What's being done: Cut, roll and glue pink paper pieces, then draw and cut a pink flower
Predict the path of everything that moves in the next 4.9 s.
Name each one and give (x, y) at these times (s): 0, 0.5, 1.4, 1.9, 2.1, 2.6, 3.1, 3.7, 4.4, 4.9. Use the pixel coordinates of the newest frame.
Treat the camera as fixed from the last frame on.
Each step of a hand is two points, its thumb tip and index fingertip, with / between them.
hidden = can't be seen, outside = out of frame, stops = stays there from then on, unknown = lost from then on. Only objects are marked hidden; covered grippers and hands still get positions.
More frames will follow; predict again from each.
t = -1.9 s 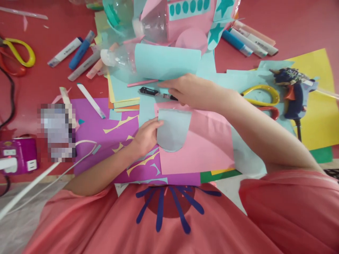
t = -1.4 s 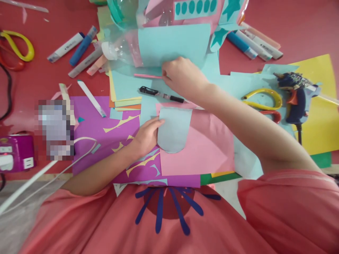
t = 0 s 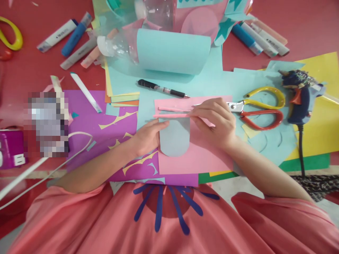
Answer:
thin rolled pink paper strip: (174, 116) (174, 115) (179, 122) (179, 122) (178, 123) (175, 127) (174, 127) (174, 126) stops
light blue rounded paper cutout: (175, 137) (175, 137) (176, 141) (178, 142) (179, 142) (175, 146) (173, 146) (174, 146) (175, 143) (177, 143)
left hand: (172, 121)/(174, 125) (171, 121)/(177, 125) (174, 126)/(176, 128) (181, 129)/(181, 132) (179, 130)/(176, 118) (174, 129)/(173, 127) (170, 129)/(173, 128) (171, 128)/(172, 128) (172, 124)/(169, 125) (173, 125)/(170, 125)
right hand: (193, 114)/(186, 118) (193, 115)/(185, 118) (181, 127)/(183, 114) (184, 123)/(186, 114) (182, 124)/(185, 116) (178, 131)/(178, 123) (179, 128)/(177, 129) (178, 128)/(177, 127) (179, 127)/(179, 126) (181, 130)/(179, 124)

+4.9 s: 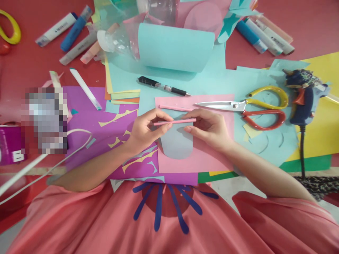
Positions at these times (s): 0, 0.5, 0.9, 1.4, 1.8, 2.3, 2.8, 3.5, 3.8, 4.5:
thin rolled pink paper strip: (175, 122) (175, 123) (178, 122) (180, 120) (181, 120) (181, 122) (176, 127) (173, 130) (173, 130) (179, 120)
light blue rounded paper cutout: (177, 142) (176, 142) (179, 141) (179, 139) (179, 139) (181, 141) (177, 145) (176, 148) (175, 148) (178, 139)
left hand: (174, 123)/(170, 123) (174, 123)/(170, 124) (173, 124)/(170, 124) (173, 122)/(161, 120) (173, 123)/(159, 119) (171, 127)/(164, 124) (172, 130)/(171, 129) (175, 132)/(177, 130) (174, 133)/(177, 131) (170, 123)/(159, 120)
right hand: (181, 128)/(180, 122) (198, 121)/(184, 117) (184, 123)/(184, 124) (186, 121)/(187, 123) (187, 120)/(188, 123) (186, 122)/(187, 124) (182, 127)/(182, 129) (179, 131)/(180, 132) (179, 133)/(181, 132) (188, 122)/(194, 123)

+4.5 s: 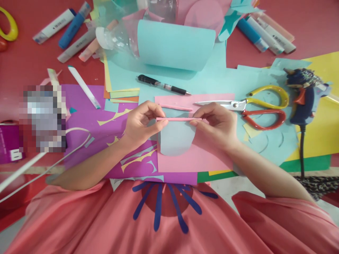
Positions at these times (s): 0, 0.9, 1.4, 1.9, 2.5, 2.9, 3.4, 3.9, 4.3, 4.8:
thin rolled pink paper strip: (179, 119) (178, 120) (181, 112) (175, 122) (146, 93) (144, 96) (144, 96) (135, 84) (132, 77) (130, 73)
light blue rounded paper cutout: (177, 138) (178, 140) (181, 132) (175, 142) (142, 117) (144, 120) (144, 120) (120, 103) (109, 91) (111, 83)
light blue cutout with pink rolled edge: (176, 113) (176, 113) (176, 113) (176, 113) (176, 113) (176, 113) (173, 132) (153, 133) (140, 127) (134, 125)
pink paper sheet: (198, 141) (198, 141) (198, 141) (198, 141) (198, 141) (198, 141) (198, 141) (194, 136) (188, 134) (226, 78)
scissors with yellow and red handles: (241, 105) (241, 105) (241, 105) (241, 105) (241, 105) (241, 105) (246, 98) (258, 97) stops
left hand: (170, 122)/(158, 119) (168, 124)/(175, 121) (156, 106)/(157, 112) (171, 123)/(173, 118) (134, 82)/(136, 82) (122, 75)/(130, 74) (170, 124)/(177, 112) (152, 110)/(161, 112) (139, 100)/(144, 109) (157, 105)/(157, 89)
right hand: (188, 121)/(194, 122) (188, 120)/(194, 123) (197, 111)/(200, 115) (183, 125)/(189, 124) (223, 92)/(221, 106) (205, 102)/(212, 99) (219, 99)/(216, 99) (202, 106)/(198, 102) (211, 105)/(211, 108) (263, 77)/(277, 71)

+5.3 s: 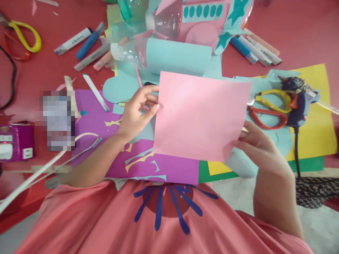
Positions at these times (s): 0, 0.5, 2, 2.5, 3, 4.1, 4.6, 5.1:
pink paper sheet: (200, 117) (189, 146) (183, 148) (185, 147) (185, 144) stops
left hand: (157, 106)/(159, 89) (165, 120)/(175, 115) (161, 115)/(168, 117) (165, 120)/(171, 121) (169, 135)/(179, 125) (179, 147)/(179, 124) stops
right hand: (228, 142)/(227, 125) (204, 121)/(199, 107) (190, 132)/(190, 109) (191, 129)/(191, 105) (197, 129)/(184, 116) (183, 139)/(186, 116) (182, 142)/(181, 120) (182, 142)/(183, 117)

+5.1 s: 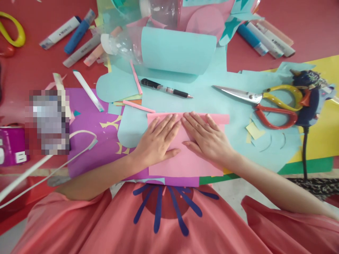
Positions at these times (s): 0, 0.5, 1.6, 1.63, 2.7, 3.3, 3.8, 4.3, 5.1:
left hand: (180, 148)/(180, 122) (179, 148)/(179, 120) (179, 148)/(178, 119) (180, 148)/(178, 120) (181, 147)/(180, 119) (172, 144)/(170, 118) (158, 141)/(155, 118) (181, 137)/(182, 118) (139, 123)/(142, 125)
right hand: (182, 143)/(184, 118) (182, 144)/(184, 117) (181, 144)/(182, 114) (181, 144)/(182, 114) (181, 142)/(179, 118) (201, 139)/(206, 113) (211, 139)/(213, 115) (183, 139)/(178, 121) (219, 124)/(211, 116)

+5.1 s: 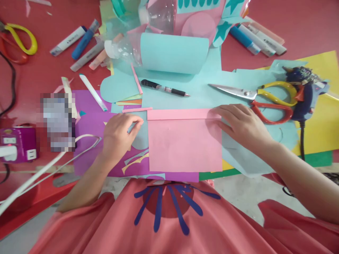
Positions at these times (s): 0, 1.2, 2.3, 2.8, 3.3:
pink paper sheet: (185, 140) (170, 36) (152, 43) (155, 44) (160, 45)
scissors with yellow and red handles: (251, 95) (250, 95) (234, 135) (222, 136) (210, 136)
left hand: (139, 121)/(143, 123) (152, 89)/(151, 85) (155, 98)/(151, 93) (156, 101)/(152, 94) (158, 105)/(153, 96)
right hand: (216, 121)/(208, 113) (274, 109)/(271, 96) (241, 156)/(229, 144) unknown

